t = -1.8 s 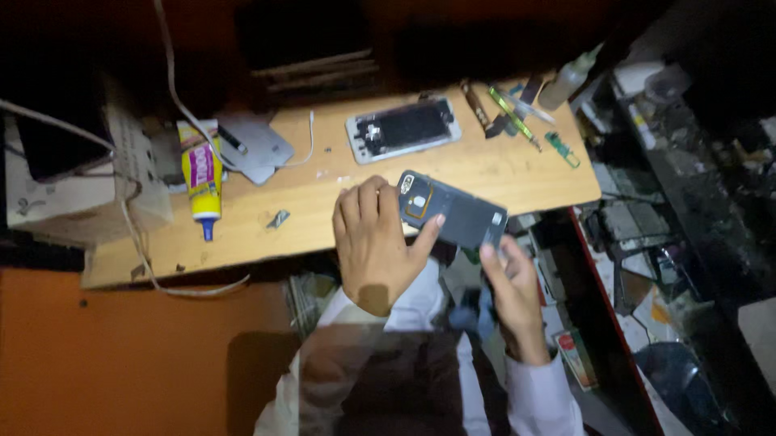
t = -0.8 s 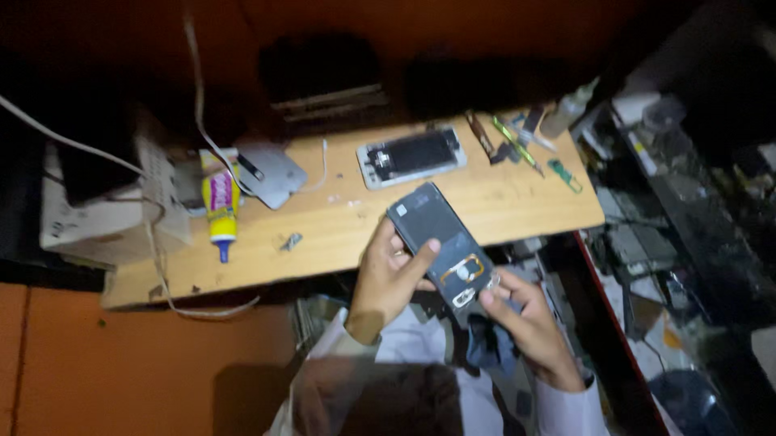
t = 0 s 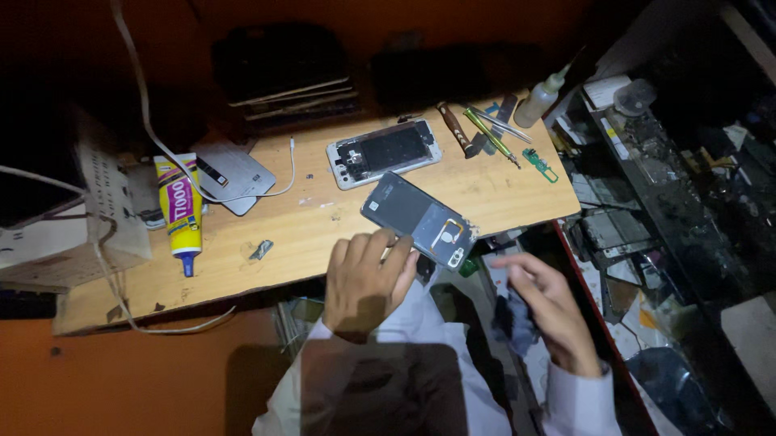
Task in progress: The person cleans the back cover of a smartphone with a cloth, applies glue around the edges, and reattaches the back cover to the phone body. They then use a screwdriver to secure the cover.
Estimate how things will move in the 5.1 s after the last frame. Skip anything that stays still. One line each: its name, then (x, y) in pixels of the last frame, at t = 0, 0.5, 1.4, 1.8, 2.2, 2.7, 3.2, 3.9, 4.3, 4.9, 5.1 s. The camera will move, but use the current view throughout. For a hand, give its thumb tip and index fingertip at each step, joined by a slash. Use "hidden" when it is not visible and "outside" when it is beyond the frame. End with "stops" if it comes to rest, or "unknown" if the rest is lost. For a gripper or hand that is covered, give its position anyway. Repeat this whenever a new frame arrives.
black phone back cover: (420, 220) (419, 222) (419, 222) (419, 222) (416, 223) (409, 233) (409, 233) (412, 232) (414, 232) (415, 234) (409, 238)
blue-grey cloth: (514, 320) (509, 326) (511, 333) (525, 336) (508, 240) (457, 210) (460, 208) (454, 204) (459, 208) (452, 211) (398, 205)
left hand: (412, 261)/(405, 242) (494, 331)/(481, 317) (452, 310)/(447, 298) (484, 356)/(487, 346) (432, 272)/(423, 224) (419, 249)/(422, 229) (416, 251)/(418, 228) (413, 260)/(420, 234) (417, 257)/(424, 234) (416, 262)/(423, 240) (419, 255)/(422, 242)
right hand: (510, 269)/(493, 268) (510, 320)/(513, 296) (539, 312)/(526, 323) (566, 292)/(548, 286) (497, 231)/(499, 219) (453, 216)/(454, 200) (452, 212)/(449, 199) (447, 211)/(450, 194) (449, 213)/(453, 196) (452, 216)/(452, 199) (401, 206)/(398, 190)

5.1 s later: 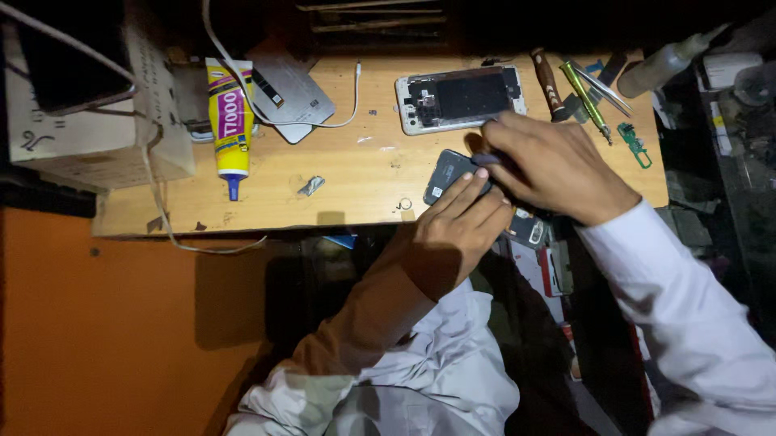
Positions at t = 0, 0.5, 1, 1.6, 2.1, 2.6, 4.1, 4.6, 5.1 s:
black phone back cover: (487, 200) (489, 199) (493, 200) (496, 202) (493, 204) (490, 201) (491, 205) (496, 208) (521, 217)
blue-grey cloth: (487, 160) (518, 170) (547, 178) (515, 166) (497, 164) (477, 156) (480, 158) (633, 155) (527, 282)
left hand: (499, 221)/(506, 207) (494, 223)/(506, 203) (490, 227)/(507, 202) (489, 233)/(510, 208) (496, 223)/(508, 207) (498, 220)/(505, 208) (496, 221)/(511, 208) (497, 230)/(517, 208) (533, 259)/(549, 220)
right hand: (491, 163)/(493, 142) (514, 177)/(520, 156) (538, 187)/(541, 162) (504, 172)/(515, 151) (489, 174)/(493, 151) (476, 162)/(479, 143) (471, 167)/(480, 146) (601, 168)/(622, 149) (558, 253)/(531, 232)

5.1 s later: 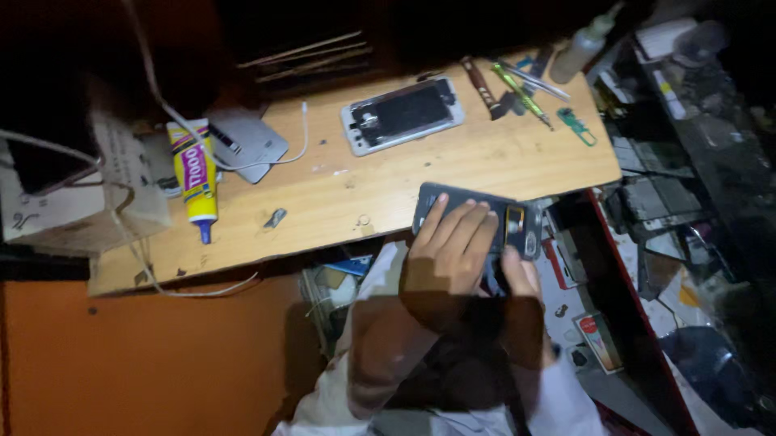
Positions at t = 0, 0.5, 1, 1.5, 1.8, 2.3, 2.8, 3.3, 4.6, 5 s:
black phone back cover: (478, 222) (518, 252) (495, 271) (536, 268) (530, 271) (519, 278) (494, 268) (477, 256) (525, 243) (513, 145)
blue-grey cloth: (492, 281) (511, 316) (487, 349) (512, 348) (508, 355) (507, 363) (487, 348) (493, 326) (580, 331) (487, 247)
left hand: (484, 258)/(488, 219) (468, 270)/(438, 224) (441, 255)/(441, 251) (481, 289)/(471, 285) (483, 304)/(467, 301) (479, 313)/(459, 313) (459, 299)/(441, 301) (448, 291)/(433, 296) (435, 219)/(438, 214) (436, 186)/(431, 180)
right hand: (512, 248)/(489, 234) (516, 260)/(516, 239) (479, 290)/(490, 260) (526, 280)/(531, 262) (525, 285)/(526, 265) (519, 290)/(516, 276) (494, 274)/(490, 263) (479, 264)/(476, 255) (687, 277)/(560, 266) (504, 169)/(488, 161)

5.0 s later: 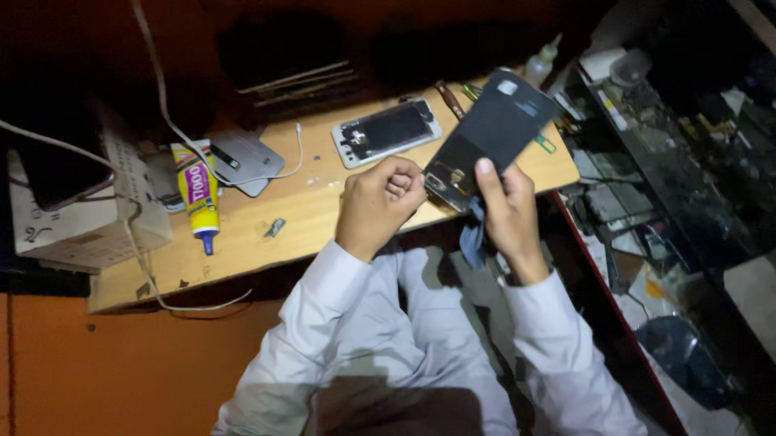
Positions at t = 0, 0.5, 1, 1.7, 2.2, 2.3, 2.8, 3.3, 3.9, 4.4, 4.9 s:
black phone back cover: (490, 140) (462, 131) (467, 132) (470, 126) (474, 126) (474, 126) (471, 125) (462, 135) (466, 132) (469, 130) (472, 128)
blue-grey cloth: (473, 237) (466, 212) (479, 220) (478, 210) (479, 214) stops
left hand: (422, 182)/(416, 176) (416, 180)/(403, 181) (417, 180)/(403, 181) (412, 167)/(408, 164) (404, 174)/(400, 175) (405, 173)/(399, 180) (415, 170)/(408, 169) (419, 180)/(407, 178) (415, 178)/(409, 174) (422, 181)/(414, 178) (396, 230)/(389, 233)
right hand: (484, 163)/(469, 157) (460, 150)/(447, 151) (467, 146)/(451, 147) (472, 139)/(455, 138) (475, 137)/(459, 135) (475, 138)/(459, 135) (469, 144)/(454, 144) (462, 152)/(449, 151) (466, 144)/(450, 146) (471, 142)/(455, 139) (474, 141)/(458, 140)

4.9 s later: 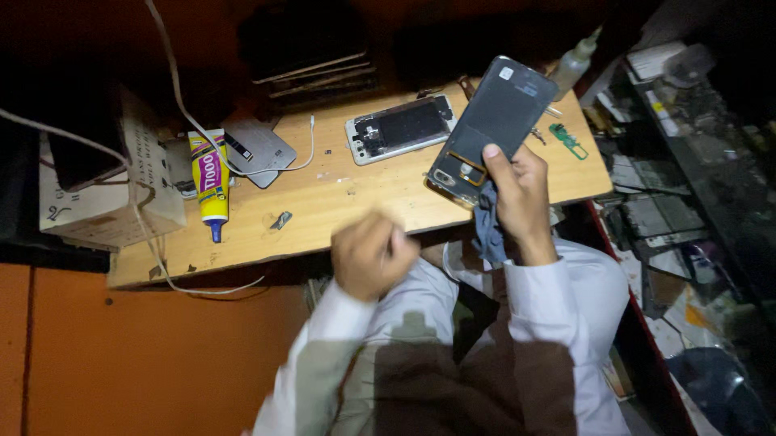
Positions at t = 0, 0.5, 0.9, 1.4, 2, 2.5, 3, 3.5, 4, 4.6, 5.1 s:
black phone back cover: (491, 132) (491, 128) (491, 133) (480, 141) (488, 137) (457, 190) (434, 191) (434, 191) (434, 191) (397, 178) (394, 182)
blue-grey cloth: (489, 230) (483, 225) (482, 227) (475, 231) (476, 231) (455, 280) (453, 307) (632, 377) hidden hidden hidden
yellow T7000 glue tube: (210, 173) (210, 173) (210, 173) (210, 173) (210, 173) (210, 173) (210, 173) (210, 173) (210, 173) (210, 173) (169, 190)
blue glue cap: (216, 230) (216, 230) (216, 230) (216, 230) (216, 230) (216, 230) (216, 230) (216, 230) (216, 230) (181, 241) (148, 251)
left hand: (399, 237)/(392, 240) (392, 257)/(387, 253) (423, 182)/(414, 180) (424, 184)/(410, 184) (378, 255)/(368, 262) (333, 314)/(332, 294) (442, 345)/(436, 312) (449, 343)/(455, 332) (371, 279)/(372, 265) (227, 190)/(208, 182) (158, 248)/(148, 252)
right hand: (491, 147)/(474, 145) (485, 150)/(470, 146) (483, 155)/(468, 152) (470, 160)/(461, 158) (483, 158)/(468, 157) (437, 224)/(434, 205) (489, 271)/(465, 266) (690, 401)/(694, 386) (621, 340)/(626, 335) (396, 211)/(398, 179) (444, 216)/(440, 199)

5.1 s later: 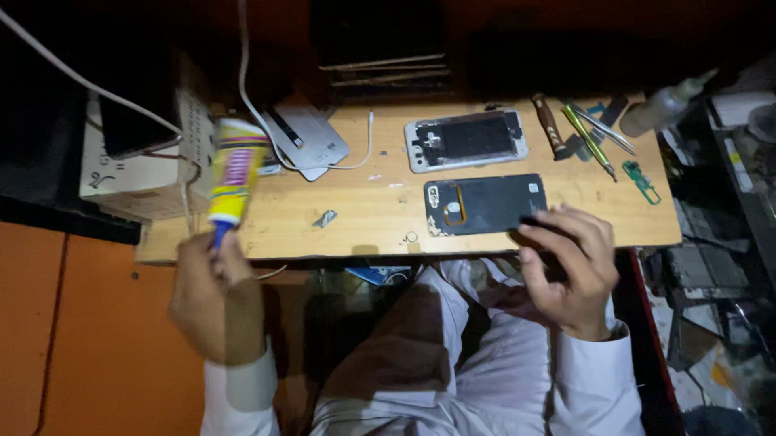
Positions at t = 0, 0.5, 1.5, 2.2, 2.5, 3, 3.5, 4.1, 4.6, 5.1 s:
yellow T7000 glue tube: (235, 170) (558, 375) (570, 389) (519, 174) (517, 179) (511, 180) (507, 180) (505, 181) (515, 182) (524, 180)
blue glue cap: (218, 236) (300, 276) (466, 357) (393, 185) (397, 188) (396, 190) stops
left hand: (230, 235)/(217, 237) (449, 343)/(440, 331) (448, 366)/(452, 352) (424, 210)/(385, 184) (430, 211)/(386, 182) (429, 208)/(387, 184) (436, 204)/(386, 179) (429, 210)/(387, 181) stops
right hand: (530, 245)/(533, 229) (558, 372)/(515, 357) (563, 377)/(514, 355) (483, 144)/(458, 160) (481, 149)/(458, 164) (479, 148)/(456, 163) (484, 145)/(462, 163) (488, 146)/(466, 164) (500, 143)/(478, 163) (512, 143)/(488, 162)

